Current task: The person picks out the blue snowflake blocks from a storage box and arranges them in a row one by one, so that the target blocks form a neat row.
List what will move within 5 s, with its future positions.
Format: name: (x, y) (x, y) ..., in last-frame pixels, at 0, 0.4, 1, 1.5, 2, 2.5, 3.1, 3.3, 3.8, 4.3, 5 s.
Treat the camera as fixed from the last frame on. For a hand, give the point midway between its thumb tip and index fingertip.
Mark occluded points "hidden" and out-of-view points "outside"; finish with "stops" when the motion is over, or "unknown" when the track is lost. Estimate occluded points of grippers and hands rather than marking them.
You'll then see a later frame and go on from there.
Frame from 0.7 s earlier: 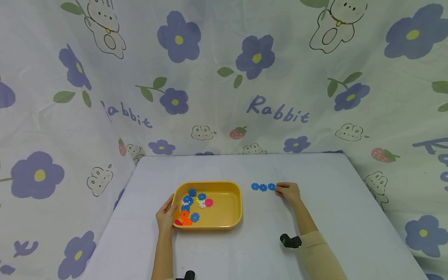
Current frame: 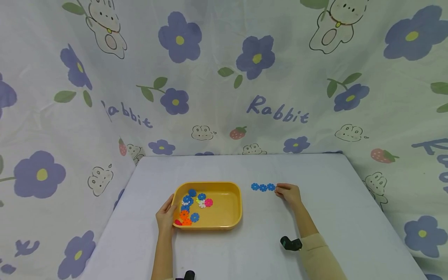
right hand: (275, 188) (276, 190) (240, 187) (210, 190) (193, 198) (184, 204) (173, 212) (172, 214) (172, 214) (173, 216) (188, 200)

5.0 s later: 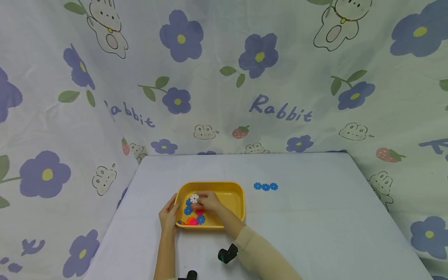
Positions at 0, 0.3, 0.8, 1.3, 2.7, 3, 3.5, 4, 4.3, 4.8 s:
white snowflake block: (195, 198) (199, 195) (205, 195) hidden hidden (206, 205) stops
right hand: (191, 199) (196, 196) (200, 196) (183, 213) (197, 195) (199, 194) (202, 192) (205, 189) stops

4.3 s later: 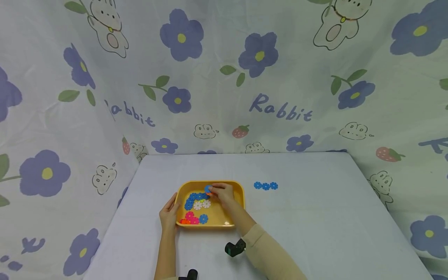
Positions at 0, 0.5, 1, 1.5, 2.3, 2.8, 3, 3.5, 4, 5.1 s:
blue snowflake block: (208, 189) (209, 187) (211, 187) (212, 187) (218, 186) (230, 182) (239, 180) (267, 181) (285, 184) (283, 186)
right hand: (205, 188) (206, 187) (207, 185) (208, 186) (216, 185) (230, 182) (240, 180) (269, 183) (287, 185) (285, 188)

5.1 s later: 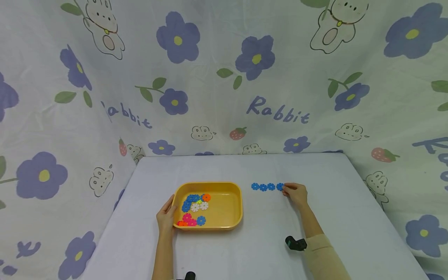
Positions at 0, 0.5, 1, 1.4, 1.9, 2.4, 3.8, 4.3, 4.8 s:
right hand: (282, 188) (281, 189) (283, 189) (278, 188) (244, 184) (221, 186) (189, 202) (181, 207) (172, 214)

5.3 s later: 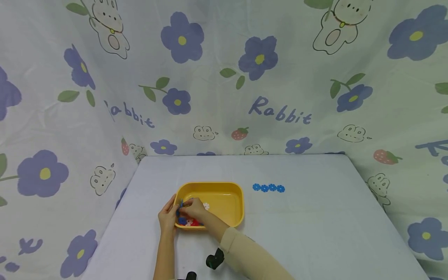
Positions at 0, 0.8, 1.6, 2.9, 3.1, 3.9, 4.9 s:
blue snowflake block: (181, 205) (200, 192) (210, 189) (233, 184) (242, 183) (280, 182) (291, 188)
blue snowflake block: hidden (197, 197) (208, 195) (211, 201) stops
right hand: (174, 211) (196, 196) (206, 195) (233, 185) (241, 184) (281, 184) (293, 189)

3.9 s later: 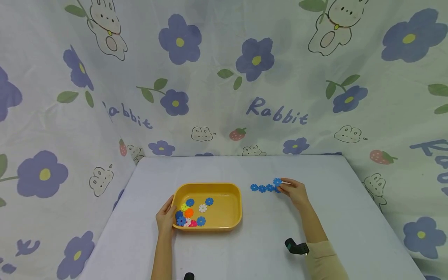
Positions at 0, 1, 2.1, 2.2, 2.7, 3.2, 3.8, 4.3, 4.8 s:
blue snowflake block: (277, 182) (288, 188) stops
right hand: (278, 184) (290, 189) (290, 189) (289, 188) (251, 186) (216, 192) (206, 196) (207, 200) (204, 204)

